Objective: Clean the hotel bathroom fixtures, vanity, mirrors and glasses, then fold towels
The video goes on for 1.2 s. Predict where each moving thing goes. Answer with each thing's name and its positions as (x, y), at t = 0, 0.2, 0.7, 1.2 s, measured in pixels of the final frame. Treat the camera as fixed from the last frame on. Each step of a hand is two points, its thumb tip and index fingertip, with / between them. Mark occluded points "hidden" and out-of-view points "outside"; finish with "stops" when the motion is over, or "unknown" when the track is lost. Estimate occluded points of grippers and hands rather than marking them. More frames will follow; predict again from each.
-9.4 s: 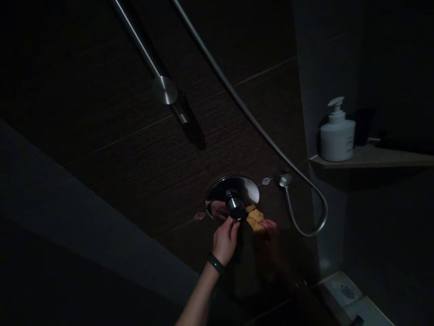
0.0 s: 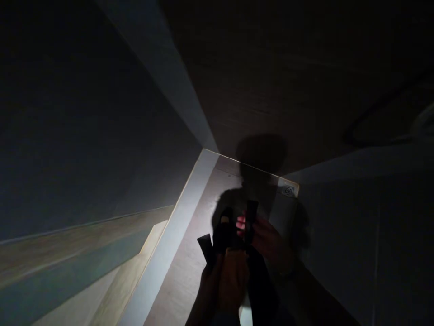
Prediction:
orange cleaning cloth: (233, 279) outside hidden hidden
small black toiletry tube: (207, 250) outside hidden hidden
small black toiletry tube: (250, 220) outside hidden hidden
left hand: (223, 253)/(227, 259) outside unknown
right hand: (252, 223)/(246, 214) outside/(136, 316) unknown

